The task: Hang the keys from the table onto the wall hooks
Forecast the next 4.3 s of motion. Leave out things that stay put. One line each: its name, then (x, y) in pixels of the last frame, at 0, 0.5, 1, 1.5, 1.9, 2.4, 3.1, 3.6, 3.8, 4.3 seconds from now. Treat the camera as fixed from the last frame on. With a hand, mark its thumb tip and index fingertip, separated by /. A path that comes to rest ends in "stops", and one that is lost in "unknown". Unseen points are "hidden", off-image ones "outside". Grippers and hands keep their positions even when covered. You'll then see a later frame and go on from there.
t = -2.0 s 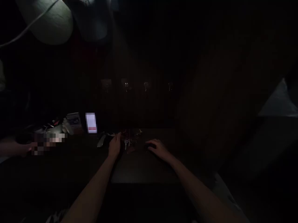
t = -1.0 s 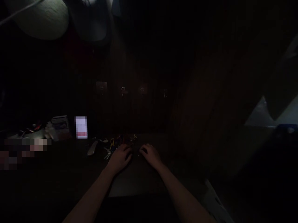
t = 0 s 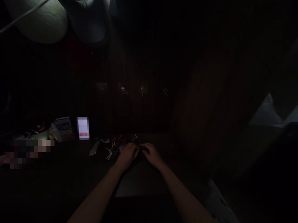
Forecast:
key with small blue tag: (140, 149) (139, 150) (137, 148) (136, 148) (135, 148) (140, 142) (171, 100) (168, 101) (168, 102) (166, 101)
left hand: (138, 151)/(139, 151) (137, 149)/(138, 150) (135, 146)/(136, 149) (135, 146)/(136, 148) (135, 147)/(136, 149) (135, 144)/(135, 149) (128, 139)/(130, 145) stops
right hand: (143, 151)/(139, 147) (141, 149)/(140, 152) (140, 149)/(137, 149) (138, 150)/(137, 149) (137, 150)/(137, 147) (143, 143)/(142, 141) (168, 98)/(168, 98) (165, 100)/(166, 99) (164, 102)/(166, 101) (161, 118)/(162, 116)

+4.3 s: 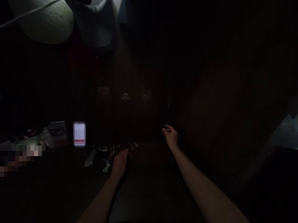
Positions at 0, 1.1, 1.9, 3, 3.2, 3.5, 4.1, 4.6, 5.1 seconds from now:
keychain with red tag: hidden hidden hidden hidden (148, 161) (138, 157) (138, 159) (136, 160) (139, 160)
left hand: (128, 150)/(129, 158) (117, 160)/(121, 156) (106, 163)/(106, 156) (115, 170)/(121, 165) (126, 166)/(132, 159) (133, 161)/(138, 156) (132, 159)/(136, 156) (130, 155)/(136, 156) (135, 163)/(135, 156)
right hand: (163, 128)/(164, 125) (151, 161)/(147, 159) (129, 178)/(126, 173) (148, 165)/(145, 163) (146, 161)/(146, 159) (138, 155)/(139, 151) (143, 151)/(144, 151) stops

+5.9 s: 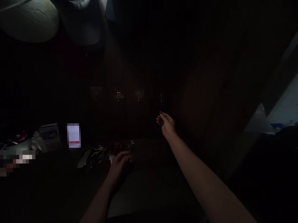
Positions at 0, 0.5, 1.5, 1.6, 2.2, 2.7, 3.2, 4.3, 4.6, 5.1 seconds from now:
keychain with red tag: (160, 121) (162, 114) (159, 120) stops
keychain with red fob: hidden hidden hidden hidden (130, 150) (133, 152) (135, 158) (132, 158) (133, 158) (136, 161)
left hand: (129, 156)/(129, 153) (121, 152)/(121, 152) (112, 152)/(115, 152) (112, 152)/(115, 153) (113, 152)/(116, 153) (118, 151)/(121, 152) (133, 159)/(135, 158) (123, 154)/(126, 153) (128, 156)/(133, 154) (135, 161)/(137, 155)
right hand: (160, 114)/(161, 113) (163, 103)/(164, 102) (155, 133)/(157, 130) (152, 137)/(154, 134) (133, 156)/(126, 152) (135, 152)/(133, 153) (137, 152)/(137, 153) (136, 157)/(134, 158) (135, 155)/(135, 155) (138, 150)/(138, 151)

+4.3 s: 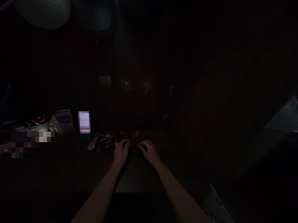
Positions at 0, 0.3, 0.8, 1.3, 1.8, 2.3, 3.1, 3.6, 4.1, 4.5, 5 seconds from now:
keychain with red fob: (137, 147) (138, 146) (141, 149) (142, 149) (140, 152) (138, 154) (143, 139) (169, 109) (171, 106) (169, 108) (169, 110)
left hand: (128, 142)/(131, 142) (133, 144)/(137, 143) (139, 149)/(141, 145) (140, 152)/(141, 144) (140, 149)/(139, 146) (136, 147)/(140, 145) (137, 146)/(139, 143) (137, 146)/(139, 144) (137, 145)/(139, 143) (137, 145)/(138, 144) (132, 140)/(136, 147)
right hand: (140, 146)/(138, 147) (140, 143)/(139, 144) (143, 139)/(142, 140) (144, 139)/(143, 139) (142, 140)/(143, 141) (143, 142)/(141, 140) (153, 126)/(152, 125) (174, 96)/(173, 95) (173, 96)/(172, 95) (175, 100)/(174, 97) (167, 121)/(166, 118)

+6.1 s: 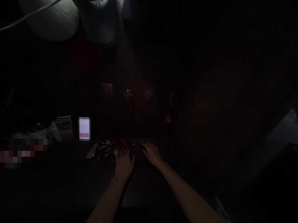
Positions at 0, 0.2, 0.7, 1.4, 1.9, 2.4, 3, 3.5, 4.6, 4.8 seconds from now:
metal keyring with brown charm: (142, 146) (146, 152) (149, 153) (145, 154) (143, 158) (145, 155) (152, 112) (147, 102) stops
left hand: (134, 156)/(134, 150) (133, 155)/(129, 148) (133, 154)/(135, 149) (142, 159)/(142, 162) (139, 153)/(142, 163) (138, 152)/(140, 163) (135, 150)/(138, 158) (122, 145)/(128, 151) (117, 146)/(120, 146) (118, 146)/(120, 146)
right hand: (144, 151)/(141, 144) (148, 155)/(144, 149) (150, 152)/(149, 147) (147, 150)/(147, 148) (146, 152)/(144, 150) (148, 149)/(146, 148) (153, 107)/(153, 107) (149, 99)/(149, 99) (142, 142)/(137, 139) (138, 148)/(134, 142)

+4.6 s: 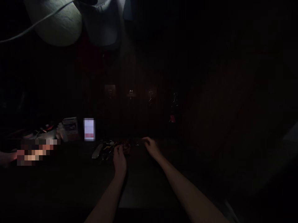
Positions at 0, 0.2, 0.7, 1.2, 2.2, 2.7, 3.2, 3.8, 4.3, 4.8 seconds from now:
keychain with dark blue fob: (138, 145) (139, 146) (148, 150) (154, 155) (147, 157) (146, 151) (149, 154) (145, 152) (146, 152) (156, 150)
left hand: (121, 146)/(124, 147) (121, 146)/(124, 147) (122, 146)/(124, 146) (131, 151)/(132, 147) (147, 163)/(148, 160) (141, 154)/(143, 152) (144, 157)/(146, 151) (145, 159)/(143, 152) (140, 152)/(142, 151) (142, 155)/(140, 150)
right hand: (146, 143)/(141, 139) (142, 149)/(137, 143) (152, 153)/(148, 148) (151, 156)/(152, 152) (147, 152)/(147, 151) (150, 150)/(149, 147) (154, 146)/(154, 143) (153, 147)/(153, 143) (153, 147)/(153, 144) (157, 144)/(158, 141)

